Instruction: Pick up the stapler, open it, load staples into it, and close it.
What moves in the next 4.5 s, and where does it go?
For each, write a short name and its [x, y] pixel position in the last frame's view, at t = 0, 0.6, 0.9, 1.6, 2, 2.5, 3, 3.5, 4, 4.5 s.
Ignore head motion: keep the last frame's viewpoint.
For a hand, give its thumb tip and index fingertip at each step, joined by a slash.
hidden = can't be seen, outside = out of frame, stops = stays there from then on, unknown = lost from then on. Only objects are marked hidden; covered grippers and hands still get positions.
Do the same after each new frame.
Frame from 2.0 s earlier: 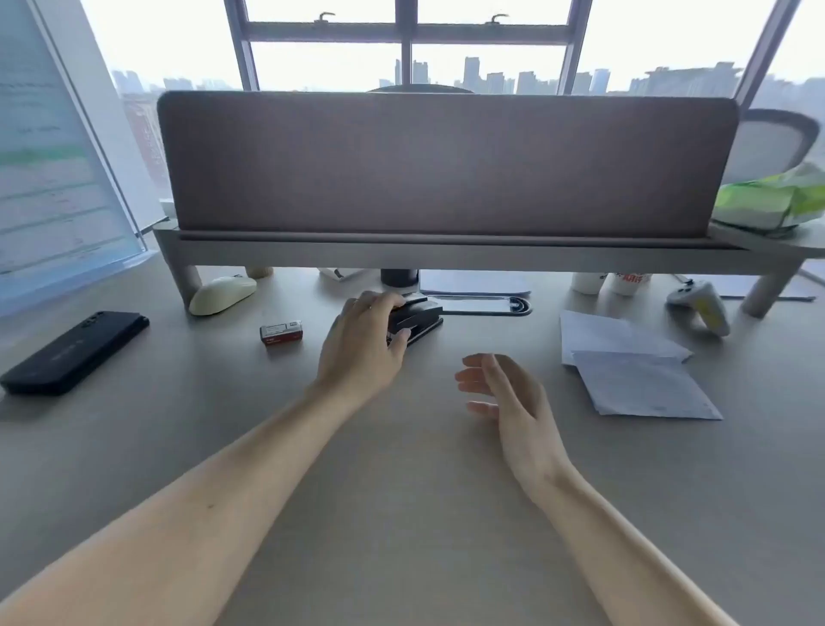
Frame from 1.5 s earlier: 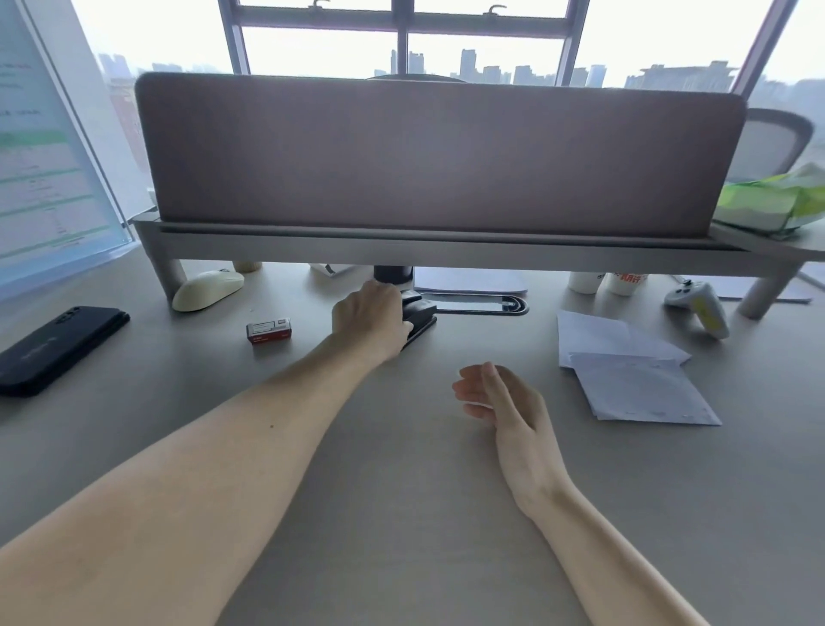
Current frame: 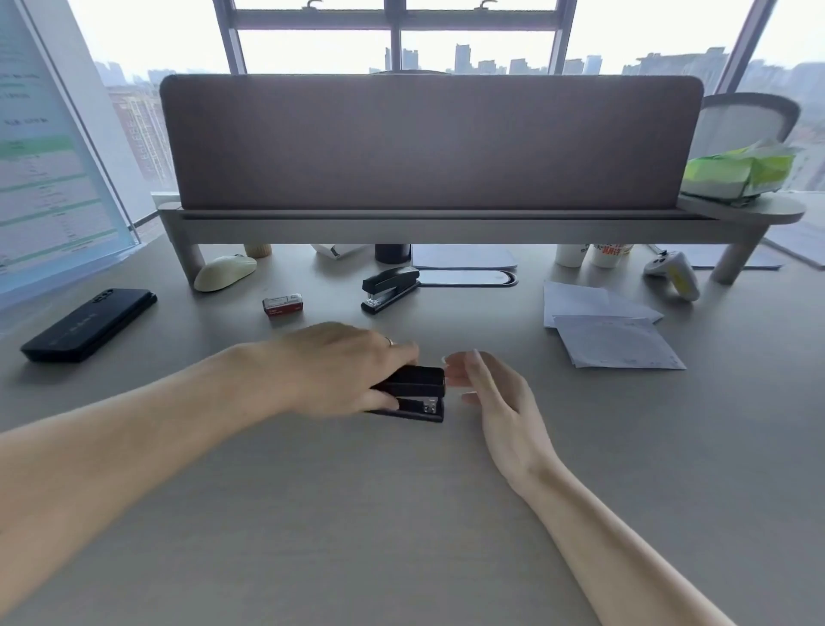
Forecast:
black stapler: [406, 394] [420, 397] [379, 411] [371, 412] [384, 392] stops
red and white staple box: [282, 305] [282, 305] [282, 305] [282, 305] [290, 302] [301, 295] [412, 353] [416, 370] stops
left hand: [391, 400]/[394, 373] [440, 378]/[428, 366] [307, 339]/[324, 349] [262, 348]/[293, 377] [286, 294]/[272, 290] [296, 300]/[290, 295] [418, 363]/[412, 339] [412, 378]/[413, 347] [408, 381]/[414, 354] [395, 382]/[405, 356]
right hand: [469, 352]/[443, 371] [428, 418]/[437, 363] [423, 419]/[431, 371] [420, 421]/[428, 374] [418, 398]/[429, 366] [427, 384]/[429, 367] [437, 368]/[444, 359] [461, 364]/[456, 358] [458, 369]/[446, 348] [429, 382]/[424, 352]

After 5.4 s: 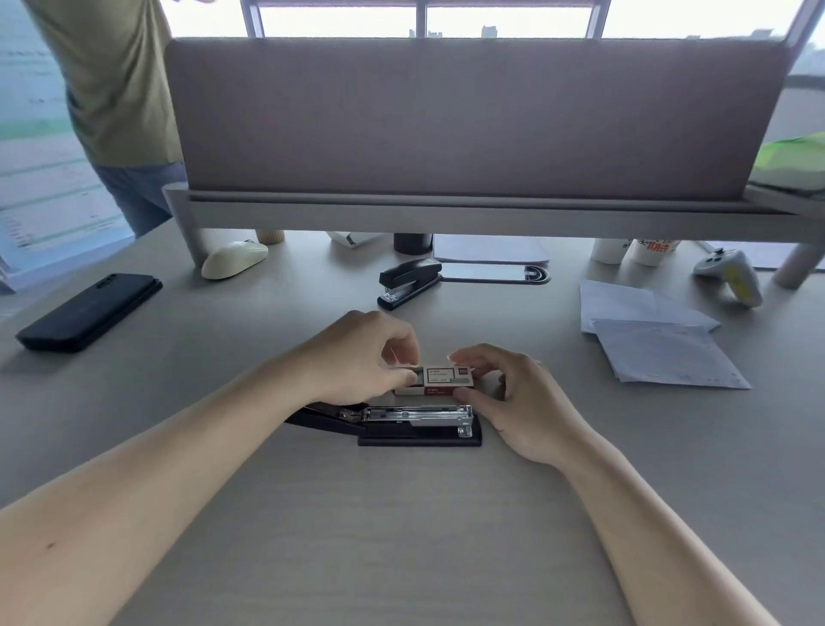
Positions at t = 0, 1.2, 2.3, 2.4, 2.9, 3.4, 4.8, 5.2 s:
black stapler: [402, 426] [402, 426] [402, 426] [402, 426] [430, 438] [432, 438] [409, 434] [442, 428]
red and white staple box: [438, 381] [433, 378] [461, 383] stops
strip of staples: hidden [417, 346] [454, 378] [437, 386] [444, 410] [424, 414] hidden hidden
left hand: [412, 377]/[413, 368] [413, 354]/[419, 347] [446, 389]/[444, 375] [434, 393]/[434, 383] [441, 415]/[440, 408] [423, 422]/[411, 408] [372, 393]/[369, 349] [454, 416]/[454, 398]
right hand: [459, 389]/[450, 362] [458, 375]/[455, 347] [463, 386]/[470, 337] [467, 411]/[473, 352] [463, 434]/[456, 388] [461, 434]/[456, 388] [455, 430]/[455, 385] [457, 432]/[459, 371]

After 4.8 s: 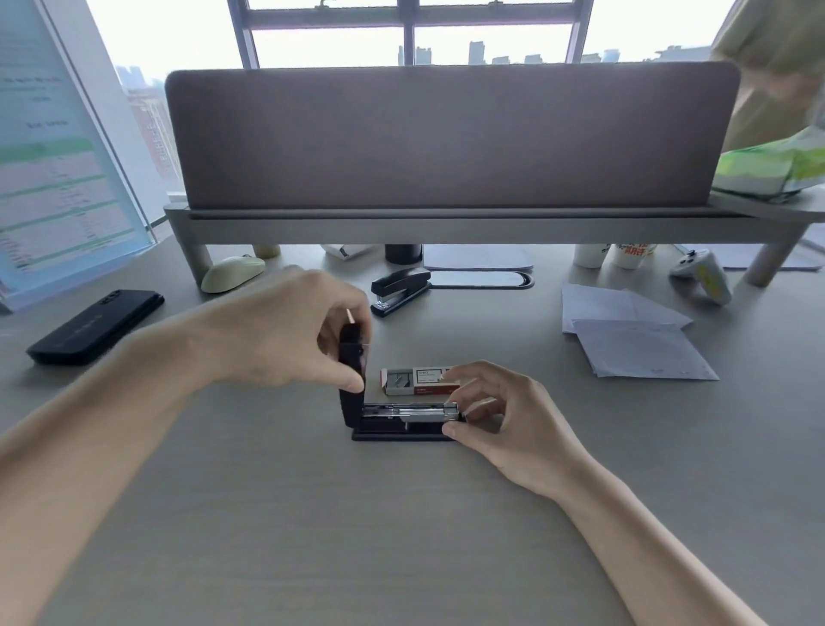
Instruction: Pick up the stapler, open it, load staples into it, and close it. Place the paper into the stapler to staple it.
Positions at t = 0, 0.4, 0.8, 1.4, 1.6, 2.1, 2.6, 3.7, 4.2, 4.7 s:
black stapler: [393, 418] [420, 414] [435, 420] [445, 422] [445, 421] [452, 417] [446, 415] [458, 419] stops
small white paper sheet: [642, 350] [642, 350] [642, 350] [642, 350] [642, 350] [642, 350] [642, 350] [640, 336] [639, 326] [574, 368]
left hand: [364, 390]/[360, 351] [441, 410]/[440, 394] [453, 355]/[412, 391] [453, 358]/[450, 374] [447, 358]/[452, 361] [455, 359]/[444, 396] [444, 367]/[420, 404] [457, 371]/[424, 408] stops
right hand: [443, 425]/[441, 383] [445, 427]/[445, 370] [445, 427]/[448, 363] [449, 427]/[450, 364] [449, 428]/[450, 365] [450, 429]/[457, 350] [527, 348]/[519, 315] [650, 365]/[703, 324] [673, 340]/[678, 336] [592, 326]/[597, 364]

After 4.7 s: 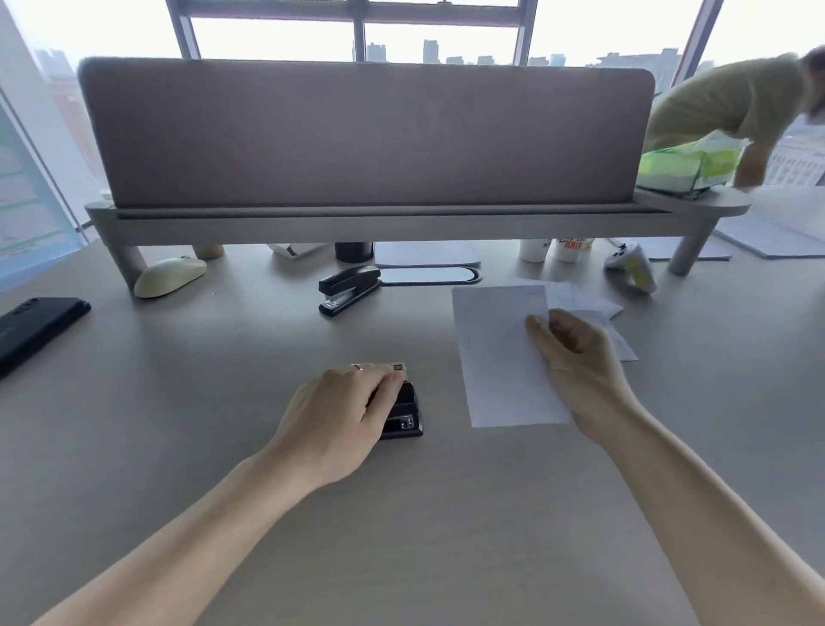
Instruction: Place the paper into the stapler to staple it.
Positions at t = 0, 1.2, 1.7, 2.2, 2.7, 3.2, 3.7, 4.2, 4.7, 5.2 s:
black stapler: [401, 414] [393, 426] [391, 432] [393, 434] [395, 436] stops
small white paper sheet: [513, 356] [462, 410] stops
left hand: [398, 366]/[374, 406] [403, 329]/[397, 349] [441, 335]/[436, 319] [438, 338]/[433, 326] [435, 339]/[431, 328] [441, 349]/[440, 338] [437, 359]/[445, 337] [438, 363]/[447, 344] [439, 362]/[449, 341] [437, 353]/[448, 332]
right hand: [528, 315]/[535, 352] [492, 366]/[495, 390] [488, 366]/[493, 386] [489, 366]/[495, 388] [491, 368]/[492, 394] [489, 368]/[490, 393] [490, 370]/[488, 392] [489, 369]/[486, 391] [490, 369]/[491, 395] [492, 369]/[499, 393]

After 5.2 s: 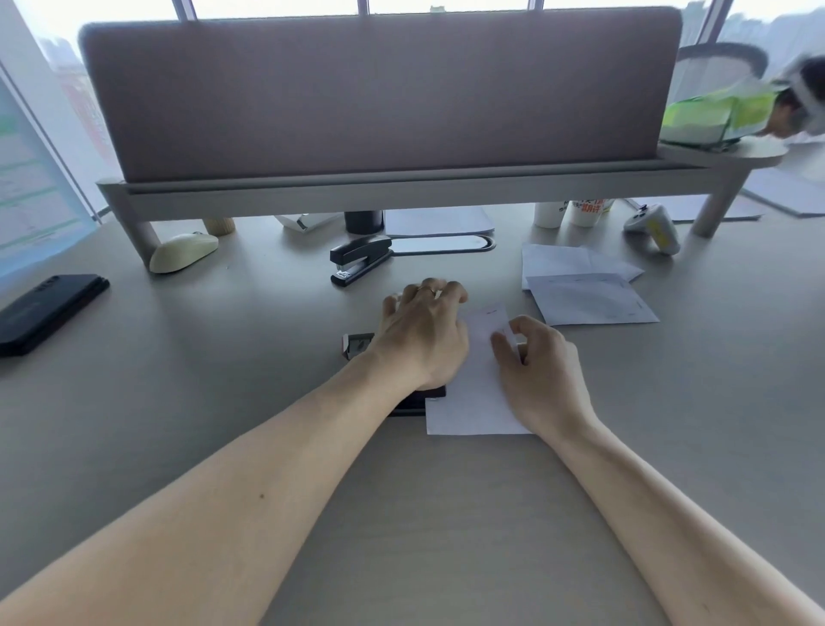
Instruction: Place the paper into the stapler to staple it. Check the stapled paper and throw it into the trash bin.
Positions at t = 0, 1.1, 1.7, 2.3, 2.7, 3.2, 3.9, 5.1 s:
black stapler: [415, 401] [389, 387] [375, 397] stops
small white paper sheet: [480, 376] [473, 372] [498, 283] [407, 250] [406, 239] hidden hidden hidden
left hand: [450, 317]/[461, 297] [411, 402]/[424, 365] [447, 292]/[442, 300] [388, 183]/[390, 206] [353, 155]/[367, 164] unknown
right hand: [506, 332]/[513, 356] [508, 329]/[507, 343] [544, 249]/[524, 265] [403, 186]/[409, 163] [418, 166]/[419, 179] unknown

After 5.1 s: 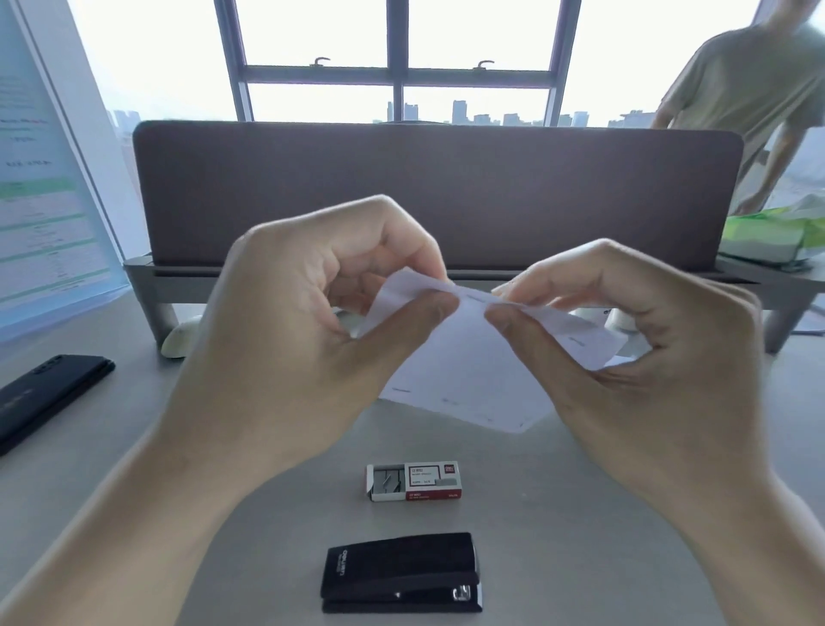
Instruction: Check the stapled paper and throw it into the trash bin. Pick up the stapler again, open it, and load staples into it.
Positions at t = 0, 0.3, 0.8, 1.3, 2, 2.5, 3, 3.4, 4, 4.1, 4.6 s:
small white paper sheet: hidden [491, 369] [817, 397] hidden hidden hidden outside outside outside outside hidden

